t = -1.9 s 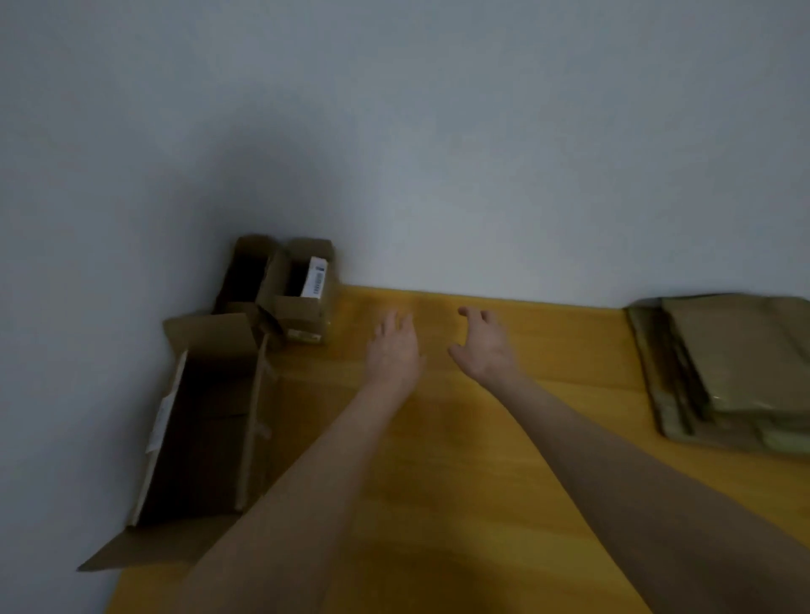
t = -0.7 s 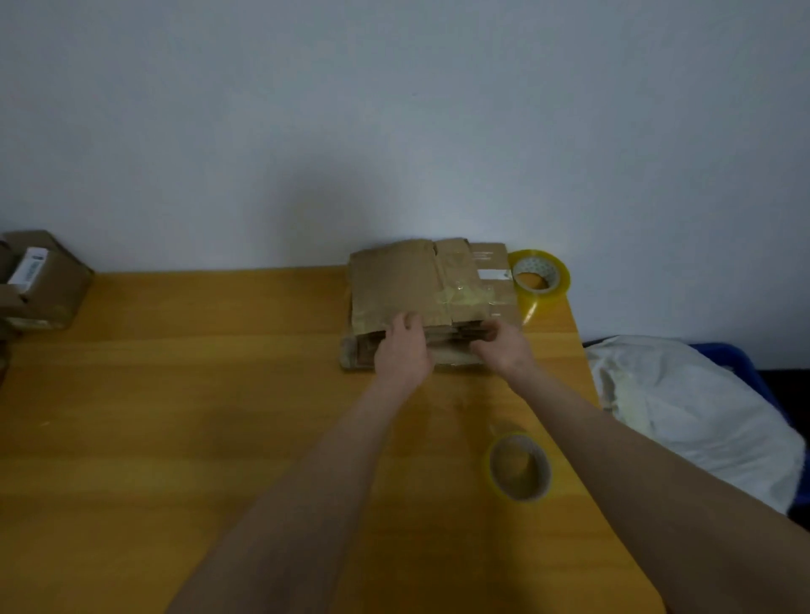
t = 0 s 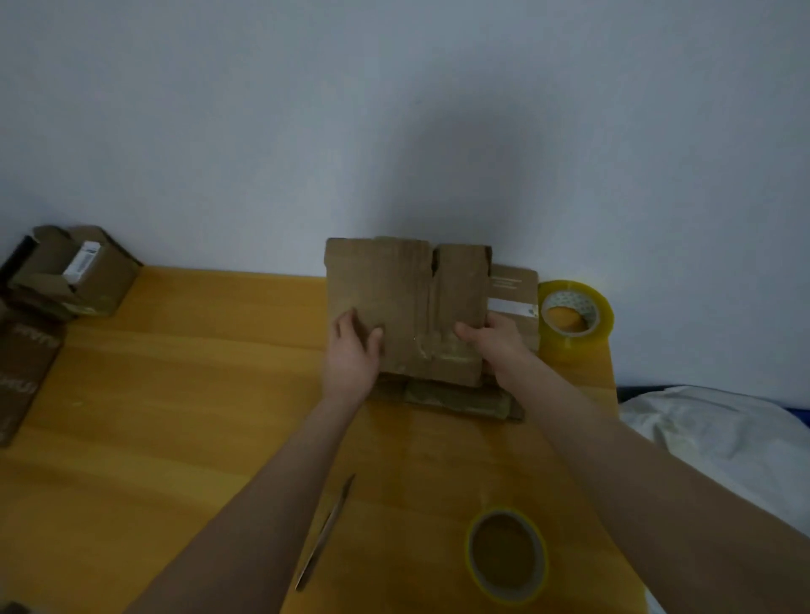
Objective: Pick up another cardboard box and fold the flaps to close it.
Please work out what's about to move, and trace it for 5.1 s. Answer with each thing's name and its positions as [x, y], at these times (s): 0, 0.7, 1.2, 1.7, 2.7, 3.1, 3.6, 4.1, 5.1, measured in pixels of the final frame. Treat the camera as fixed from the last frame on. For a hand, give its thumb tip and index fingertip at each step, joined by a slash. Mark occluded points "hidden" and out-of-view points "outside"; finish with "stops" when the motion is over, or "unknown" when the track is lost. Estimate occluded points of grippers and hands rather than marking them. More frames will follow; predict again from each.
small brown cardboard box: [408, 308] [422, 358] [410, 393] [381, 415] [417, 472] [421, 469] [422, 471] [436, 479] [438, 474]
yellow tape roll: [506, 555] [506, 555] [506, 555] [512, 532] [549, 496] stops
left hand: [377, 325]/[348, 308] [350, 389]/[342, 355] [324, 406]/[316, 381] [286, 440]/[292, 428] [339, 512]/[345, 479] [362, 504]/[359, 456] [364, 495]/[363, 435] [368, 495]/[363, 437] [379, 499]/[368, 437]
right hand: [454, 322]/[462, 312] [409, 433]/[480, 362] [421, 463]/[483, 389] [500, 558]/[496, 529] [460, 537]/[467, 481] [449, 526]/[473, 486] [447, 522]/[465, 458] [456, 519]/[458, 473] [455, 501]/[450, 463]

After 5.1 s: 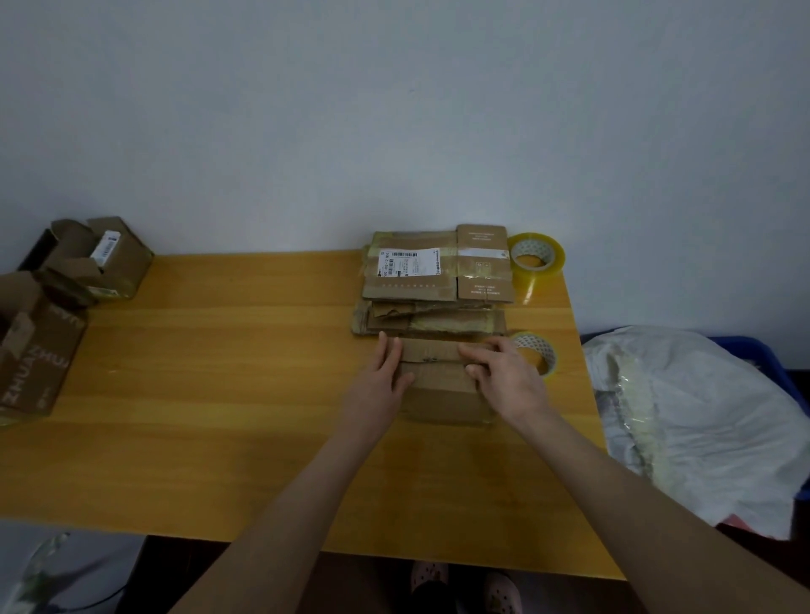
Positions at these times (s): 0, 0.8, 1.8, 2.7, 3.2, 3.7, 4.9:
small brown cardboard box: [445, 379] [441, 382] [441, 369] [445, 389] [442, 393] [442, 395] [437, 389]
left hand: [411, 371]/[396, 333] [408, 375]/[390, 336] [372, 378]/[374, 393] [423, 389]/[408, 343] [421, 396]/[427, 347] [423, 394]/[435, 344] [426, 383]/[428, 335]
right hand: [466, 362]/[459, 343] [458, 367]/[448, 345] [467, 380]/[469, 327] [451, 392]/[454, 341] [450, 396]/[449, 350] [455, 395]/[452, 352] [456, 382]/[450, 341]

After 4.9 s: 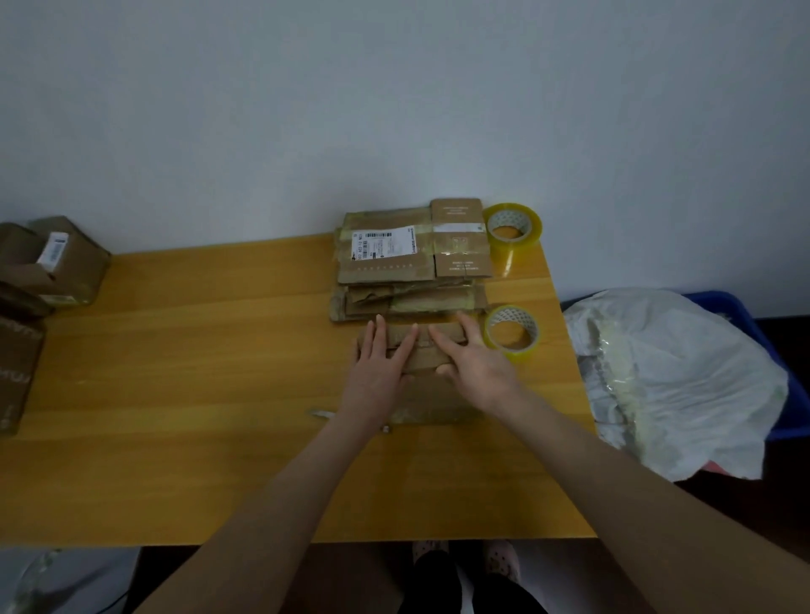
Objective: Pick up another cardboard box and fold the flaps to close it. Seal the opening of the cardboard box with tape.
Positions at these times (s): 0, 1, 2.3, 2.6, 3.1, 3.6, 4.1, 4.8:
small brown cardboard box: [420, 372] [430, 375] [423, 363] [421, 367] [405, 388] [399, 394] [399, 401] [399, 401]
yellow tape roll: [510, 332] [510, 332] [511, 330] [496, 310] [422, 335] [429, 334] [409, 340] [411, 345]
left hand: [409, 367]/[408, 318] [384, 373]/[405, 331] [393, 391]/[396, 347] [394, 390]/[397, 346] [394, 382]/[384, 339] [393, 380]/[385, 343] [373, 340]/[384, 350] [332, 345]/[338, 359]
right hand: [439, 364]/[431, 322] [430, 366]/[445, 329] [499, 356]/[498, 341] [506, 306]/[500, 299] [408, 313]/[404, 314] [422, 338]/[419, 289] [411, 351]/[401, 301] [392, 350]/[378, 300]

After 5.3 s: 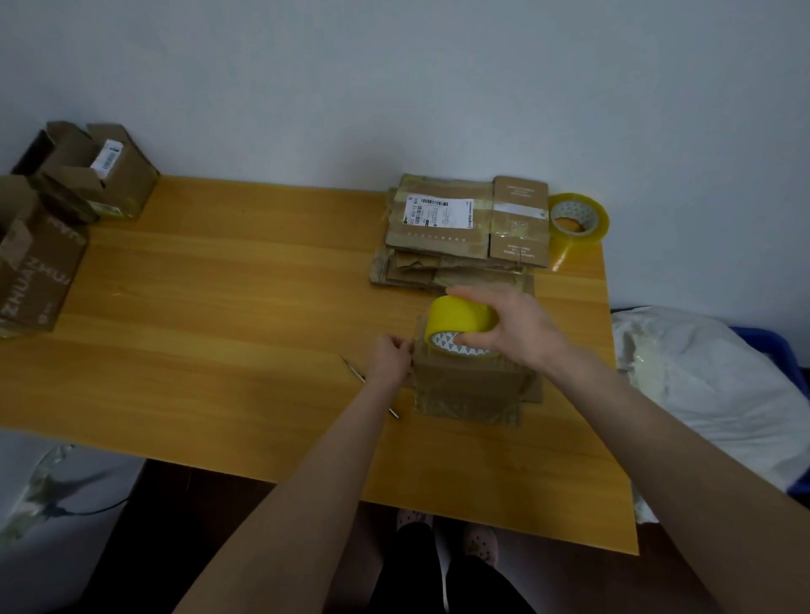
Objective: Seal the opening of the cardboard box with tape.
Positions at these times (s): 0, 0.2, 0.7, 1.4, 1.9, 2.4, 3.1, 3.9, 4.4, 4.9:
small brown cardboard box: [471, 373] [471, 373] [500, 376] [455, 357] [442, 355] [445, 358] [454, 359] [440, 339] [433, 341] [432, 335]
yellow tape roll: [461, 327] [461, 324] [488, 321] [466, 304] [485, 316] [521, 330] [543, 362] [541, 366] [522, 373] [512, 371]
left hand: [409, 341]/[406, 351] [411, 345]/[400, 309] [430, 353]/[434, 314] [385, 333]/[402, 289] [401, 353]/[409, 300] [442, 360]/[444, 305] [464, 375]/[459, 315] [472, 349]/[466, 303] [459, 352]/[458, 308] [379, 382]/[354, 388]
right hand: [452, 337]/[446, 279] [449, 334]/[446, 274] [501, 337]/[496, 280] [468, 327]/[483, 293] [496, 325]/[483, 269] [515, 334]/[525, 291] [540, 373]/[531, 319] [517, 345]/[522, 335] [506, 337]/[506, 334] [499, 336]/[497, 333]

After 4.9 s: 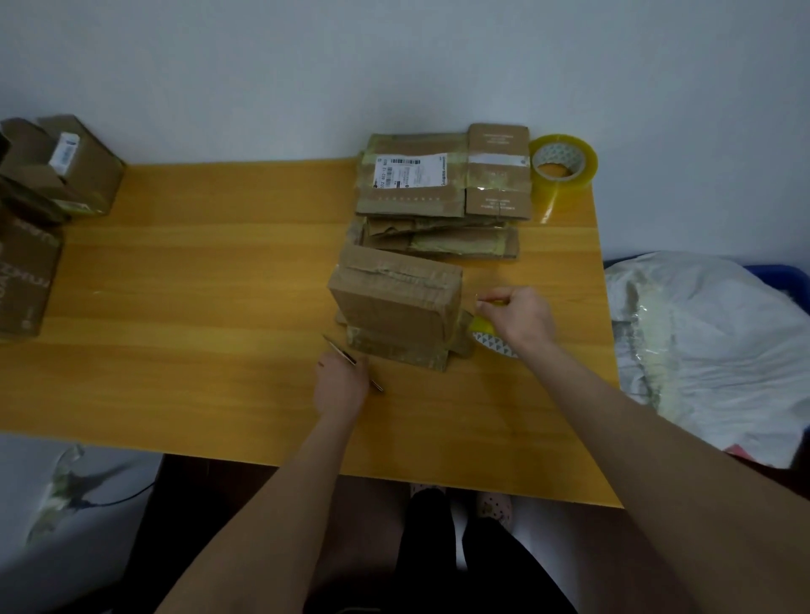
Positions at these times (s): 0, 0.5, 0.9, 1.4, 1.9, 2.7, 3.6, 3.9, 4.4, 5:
small brown cardboard box: [397, 305] [397, 305] [397, 305] [397, 305] [397, 305] [397, 305] [361, 314] [331, 315] [332, 288] [321, 289]
yellow tape roll: [495, 333] [494, 334] [497, 337] [498, 337] [502, 324] [507, 334] [442, 290] [402, 316] [382, 299] [378, 316]
slim metal utility knife: [353, 363] [353, 363] [440, 312] [458, 302] [455, 334] [451, 373] [426, 391] stops
left hand: [361, 357]/[337, 365] [358, 377]/[356, 384] [429, 320]/[426, 319] [440, 318]/[449, 294] [437, 329]/[442, 324] [428, 358]/[434, 353] [401, 326]/[403, 284] [370, 326]/[338, 288] [325, 322]/[340, 290] [312, 330]/[327, 281]
right hand: [478, 297]/[476, 295] [477, 297]/[474, 296] [483, 294]/[481, 295] [487, 291]/[484, 296] [492, 286]/[490, 290] [509, 285]/[509, 292] [444, 253]/[441, 255] [402, 274]/[400, 275] [385, 262]/[384, 261] [375, 278]/[371, 280]

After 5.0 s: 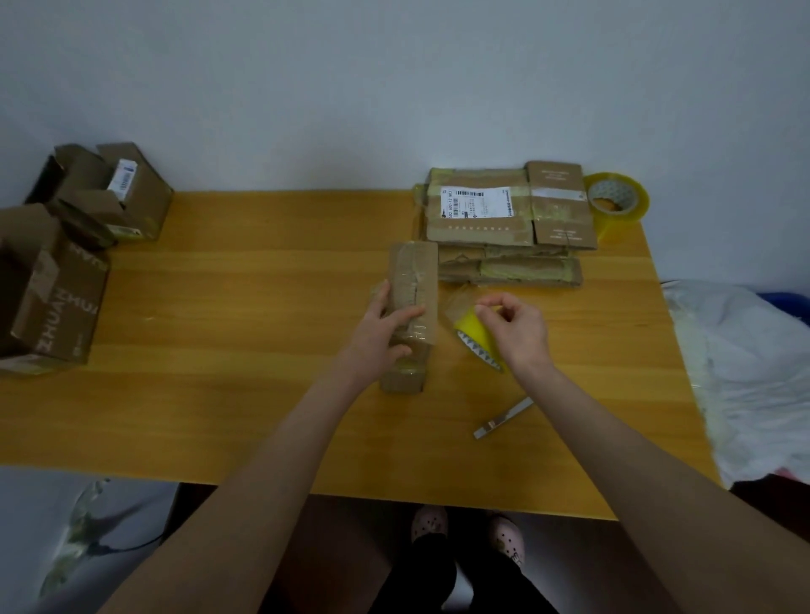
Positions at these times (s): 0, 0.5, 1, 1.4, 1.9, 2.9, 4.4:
small brown cardboard box: [410, 314] [411, 314] [411, 314] [411, 314] [411, 314] [391, 303] [397, 308]
yellow tape roll: [481, 341] [486, 336] [465, 359] [483, 351] [466, 341] [435, 351] [454, 339]
left hand: [406, 355]/[421, 307] [452, 304]/[454, 309] [392, 332]/[394, 340] [368, 332]/[368, 331] [367, 329]/[366, 323] [390, 367]/[407, 324] [408, 335]/[417, 309]
right hand: [475, 304]/[475, 305] [462, 319]/[469, 288] [454, 360]/[470, 363] [470, 341]/[478, 328] [452, 327]/[461, 315] [429, 353]/[436, 339] [499, 357]/[503, 360]

